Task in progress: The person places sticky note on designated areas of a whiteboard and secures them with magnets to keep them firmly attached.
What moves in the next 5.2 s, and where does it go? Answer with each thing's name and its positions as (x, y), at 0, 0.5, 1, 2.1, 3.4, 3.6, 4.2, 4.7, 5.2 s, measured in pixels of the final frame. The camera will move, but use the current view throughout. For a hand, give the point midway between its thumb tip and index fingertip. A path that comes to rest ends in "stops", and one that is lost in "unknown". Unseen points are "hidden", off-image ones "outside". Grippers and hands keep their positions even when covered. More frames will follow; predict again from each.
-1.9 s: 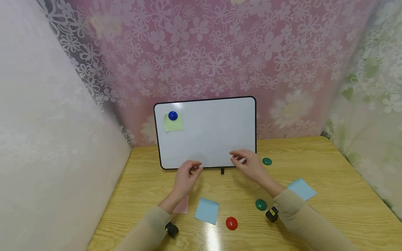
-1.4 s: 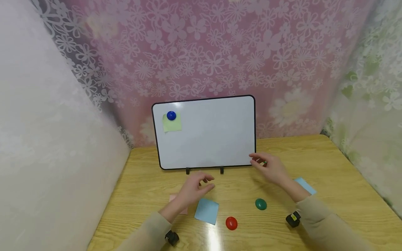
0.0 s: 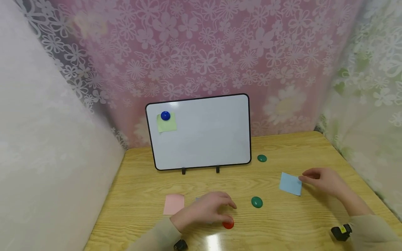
red round magnet: (228, 222) (228, 222) (228, 223) (228, 222) (228, 223) (228, 222) (228, 221) (230, 218) (229, 214)
left hand: (239, 214) (238, 225) (236, 226) (235, 224) (235, 225) (234, 225) (235, 224) (237, 221) (236, 216)
right hand: (304, 176) (302, 183) (303, 184) (302, 183) (302, 184) (302, 184) (302, 183) (303, 181) (303, 177)

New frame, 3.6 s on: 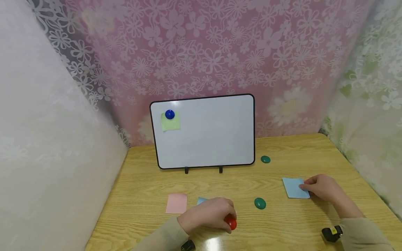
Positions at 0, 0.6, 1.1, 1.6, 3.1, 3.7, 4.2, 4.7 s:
red round magnet: (231, 223) (231, 221) (234, 219) (233, 214) (230, 205) (226, 199) (223, 197) (220, 194)
blue sticky note: (296, 188) (296, 188) (297, 187) (296, 183) (280, 174) (272, 172) (266, 171) (259, 169)
left hand: (238, 226) (238, 224) (240, 222) (240, 217) (236, 208) (233, 202) (230, 199) (226, 196)
right hand: (306, 186) (306, 185) (308, 183) (307, 179) (292, 172) (284, 171) (278, 170) (271, 167)

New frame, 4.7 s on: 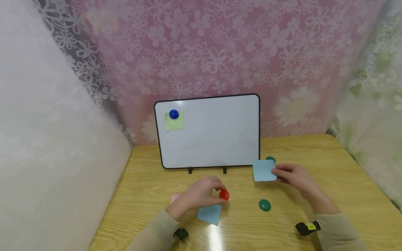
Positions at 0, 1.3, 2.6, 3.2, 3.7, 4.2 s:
red round magnet: (224, 195) (219, 187) (214, 166) (214, 153) (216, 144) (216, 138)
blue sticky note: (264, 171) (246, 167) (228, 157) (225, 147) (224, 141) (222, 137)
left hand: (230, 197) (226, 190) (220, 168) (220, 156) (222, 145) (222, 139)
right hand: (276, 169) (258, 165) (240, 154) (237, 145) (237, 139) (234, 134)

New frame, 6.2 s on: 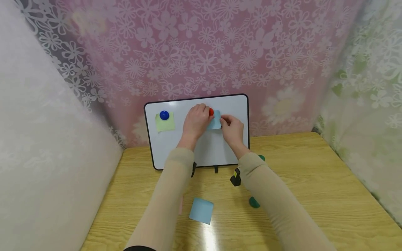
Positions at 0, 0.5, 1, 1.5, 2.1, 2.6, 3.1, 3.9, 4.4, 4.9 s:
left hand: (214, 113) (215, 113) (216, 113) (217, 113) (215, 112) (217, 113) (217, 113) (216, 115) (216, 117) (217, 121)
right hand: (224, 118) (224, 118) (224, 117) (224, 117) (225, 117) (225, 117) (228, 117) (227, 119) (228, 121) (231, 122)

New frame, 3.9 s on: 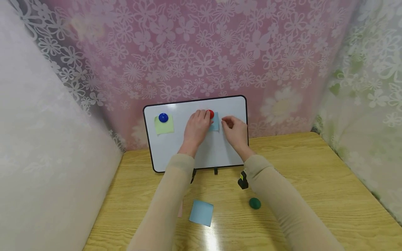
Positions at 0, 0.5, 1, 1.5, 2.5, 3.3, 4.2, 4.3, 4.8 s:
left hand: (214, 116) (214, 119) (215, 123) (220, 137) (206, 184) (202, 199) stops
right hand: (226, 120) (227, 122) (230, 123) (232, 134) (245, 181) (255, 200) (255, 204) stops

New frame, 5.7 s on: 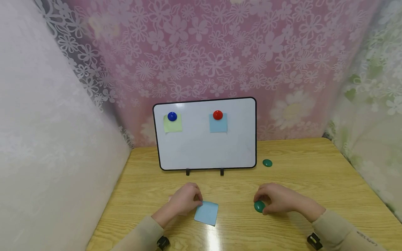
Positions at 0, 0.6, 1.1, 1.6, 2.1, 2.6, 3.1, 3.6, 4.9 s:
blue sticky note: (207, 213) (208, 212) (209, 209) (208, 205) (204, 203) (205, 200) (205, 197) (204, 197) (200, 186)
green round magnet: (259, 206) (260, 206) (260, 207) (260, 206) (260, 206) (258, 204) (255, 200) (255, 198) (246, 187)
left hand: (206, 203) (207, 201) (207, 199) (207, 196) (207, 192) (206, 188) (205, 186) (204, 185) (199, 175)
right hand: (261, 207) (261, 208) (261, 208) (261, 208) (261, 208) (260, 206) (256, 201) (256, 198) (248, 188)

